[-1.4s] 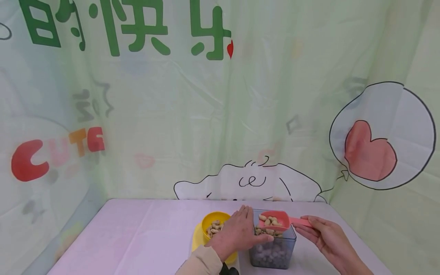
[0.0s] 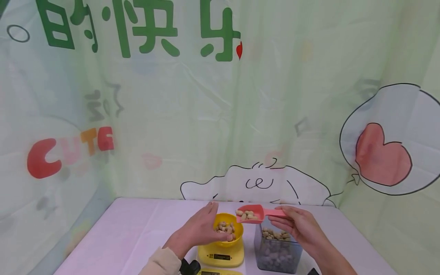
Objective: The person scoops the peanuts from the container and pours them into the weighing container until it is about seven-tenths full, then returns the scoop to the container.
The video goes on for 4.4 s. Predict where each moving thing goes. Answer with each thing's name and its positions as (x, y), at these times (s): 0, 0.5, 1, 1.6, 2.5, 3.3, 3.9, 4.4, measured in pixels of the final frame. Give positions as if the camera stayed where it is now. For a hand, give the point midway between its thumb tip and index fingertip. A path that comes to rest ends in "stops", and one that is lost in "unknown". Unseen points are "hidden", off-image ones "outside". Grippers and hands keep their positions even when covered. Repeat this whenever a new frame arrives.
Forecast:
pink plastic scoop: (257, 213) (248, 215) (243, 219) (248, 217) (263, 208) (285, 219) (290, 228) (291, 232)
scoopful of peanuts: (247, 215) (238, 218) (237, 223) (225, 230) stops
left hand: (235, 219) (230, 228) (230, 230) (230, 230) (233, 221) (269, 220) (280, 224) (280, 225)
right hand: (290, 205) (277, 206) (269, 210) (271, 209) (295, 202) (319, 211) (320, 218) (318, 221)

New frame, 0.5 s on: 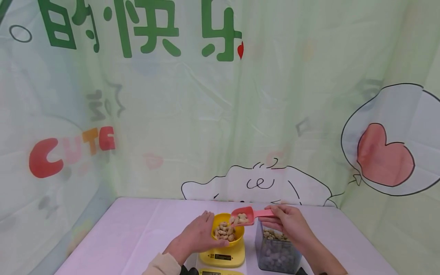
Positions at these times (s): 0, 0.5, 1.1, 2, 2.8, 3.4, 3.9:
pink plastic scoop: (249, 215) (244, 219) (249, 217) (264, 208) (286, 219) (291, 229) (292, 233)
scoopful of peanuts: (239, 218) (238, 223) (226, 230) stops
left hand: (231, 228) (231, 230) (231, 230) (234, 221) (270, 220) (281, 225) (281, 225)
right hand: (278, 207) (270, 210) (272, 209) (297, 202) (320, 212) (321, 219) (320, 221)

